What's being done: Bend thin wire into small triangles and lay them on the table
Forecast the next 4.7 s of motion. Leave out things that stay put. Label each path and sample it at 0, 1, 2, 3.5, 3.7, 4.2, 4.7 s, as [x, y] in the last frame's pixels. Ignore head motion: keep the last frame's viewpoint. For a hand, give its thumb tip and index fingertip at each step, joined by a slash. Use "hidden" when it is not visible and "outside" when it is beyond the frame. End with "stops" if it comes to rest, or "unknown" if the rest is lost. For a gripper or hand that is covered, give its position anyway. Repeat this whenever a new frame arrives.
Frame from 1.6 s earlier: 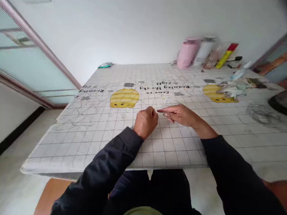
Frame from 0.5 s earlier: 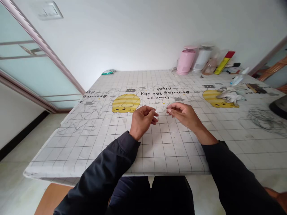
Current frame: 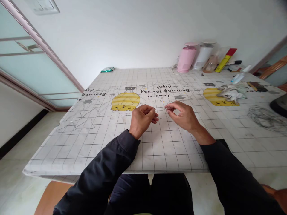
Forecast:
thin wire piece: [162, 110] [164, 109] [162, 109] [157, 114] [159, 114] stops
left hand: [156, 110]/[156, 112] [155, 109]/[155, 112] [154, 106]/[150, 109] [152, 109]/[157, 108] [152, 112]/[159, 110] [155, 117]/[162, 119] [150, 114]/[160, 116]
right hand: [168, 109]/[165, 109] [171, 106]/[169, 105] [170, 102]/[169, 107] [161, 114]/[161, 119] [163, 114]/[163, 119] [165, 113]/[167, 118] [165, 115]/[166, 119]

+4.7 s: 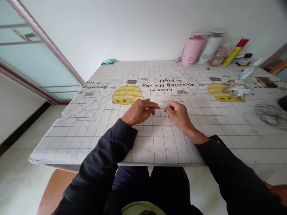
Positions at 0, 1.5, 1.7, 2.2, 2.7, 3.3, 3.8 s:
thin wire piece: [162, 109] [162, 106] [162, 102] [163, 104] [164, 106] [163, 104] [161, 105]
left hand: [152, 108]/[162, 110] [158, 104]/[163, 102] [148, 91]/[149, 92] [157, 105]/[160, 102] [152, 108]/[160, 109] [158, 103]/[155, 103] [154, 105]/[157, 108]
right hand: [167, 109]/[168, 113] [165, 107]/[166, 111] [171, 103]/[171, 106] [170, 103]/[169, 107] [170, 107]/[170, 110] [171, 101]/[171, 104] [164, 103]/[167, 110]

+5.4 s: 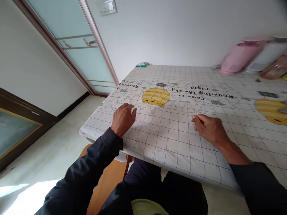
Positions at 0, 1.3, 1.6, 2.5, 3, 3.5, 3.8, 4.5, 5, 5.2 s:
thin wire piece: hidden hidden hidden outside [254, 139] [212, 123] [197, 119] [185, 118] [187, 117] [187, 116]
left hand: [136, 109]/[136, 109] [200, 131]/[198, 134] [234, 144]/[234, 138] [284, 139]/[280, 140] [257, 127]/[255, 129] [211, 110]/[207, 111] [194, 112]/[190, 113] [186, 100]/[187, 99] [190, 106]/[188, 110] [187, 108]/[184, 112]

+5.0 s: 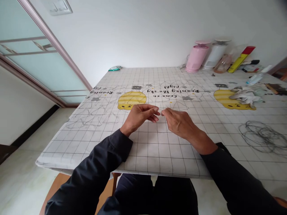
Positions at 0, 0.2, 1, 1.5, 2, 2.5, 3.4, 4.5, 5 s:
thin wire piece: [161, 118] [161, 117] [163, 115] [164, 113] [164, 114] [164, 108] [167, 110] [163, 111] [164, 108]
left hand: [160, 108]/[160, 111] [159, 110]/[157, 113] [157, 111]/[160, 110] [162, 115]/[164, 114] [162, 116]/[165, 115] [157, 105]/[158, 110] [165, 118]/[164, 110] [161, 119]/[153, 123] [161, 117]/[158, 110]
right hand: [169, 116]/[164, 119] [168, 115]/[163, 115] [168, 110]/[169, 115] [167, 110]/[169, 116] [166, 109]/[167, 117] [173, 105]/[177, 115] [175, 102]/[173, 112] [168, 108]/[169, 113] [170, 108]/[171, 113]

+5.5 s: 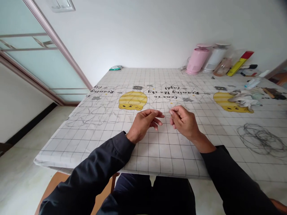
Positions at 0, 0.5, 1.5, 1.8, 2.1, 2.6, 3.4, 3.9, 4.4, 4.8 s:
thin wire piece: [165, 112] [162, 115] [158, 119] [158, 117] [157, 118] [159, 113] [165, 109] [166, 110] [165, 110] [164, 112]
left hand: [160, 111]/[162, 115] [159, 118]/[158, 126] [155, 116]/[151, 124] [154, 115]/[151, 123] [155, 115]/[155, 124] [155, 109]/[156, 117] [161, 111]/[159, 113] [162, 112]/[161, 115] [162, 111]/[161, 114] [160, 111]/[160, 112]
right hand: [170, 111]/[171, 114] [170, 115]/[166, 108] [166, 122]/[157, 122] [166, 122]/[157, 115] [165, 122]/[156, 117] [166, 116]/[165, 111] [174, 110]/[168, 107] [173, 111]/[168, 107] [173, 112]/[167, 108] [171, 114]/[166, 111]

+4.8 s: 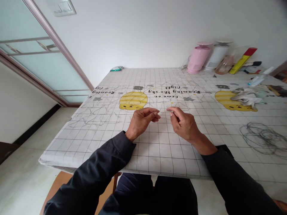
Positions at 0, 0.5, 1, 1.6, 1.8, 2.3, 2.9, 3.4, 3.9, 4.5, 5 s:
thin wire piece: [163, 112] [166, 111] [164, 111] [141, 118] [128, 119] stops
left hand: [159, 111]/[160, 112] [159, 112]/[159, 111] [156, 109]/[156, 110] [169, 163]/[167, 157] [145, 159]/[147, 156] [140, 150]/[139, 141] [141, 138]/[134, 121] [152, 147]/[157, 128] [203, 158]/[202, 144] [224, 148]/[223, 145] [276, 160]/[282, 146]
right hand: [171, 114]/[166, 111] [173, 112]/[168, 111] [172, 113]/[168, 112] [148, 117]/[147, 118] [138, 118]/[136, 120] [147, 121]/[149, 124] [216, 150]/[218, 159] outside [259, 148]/[254, 152] outside outside

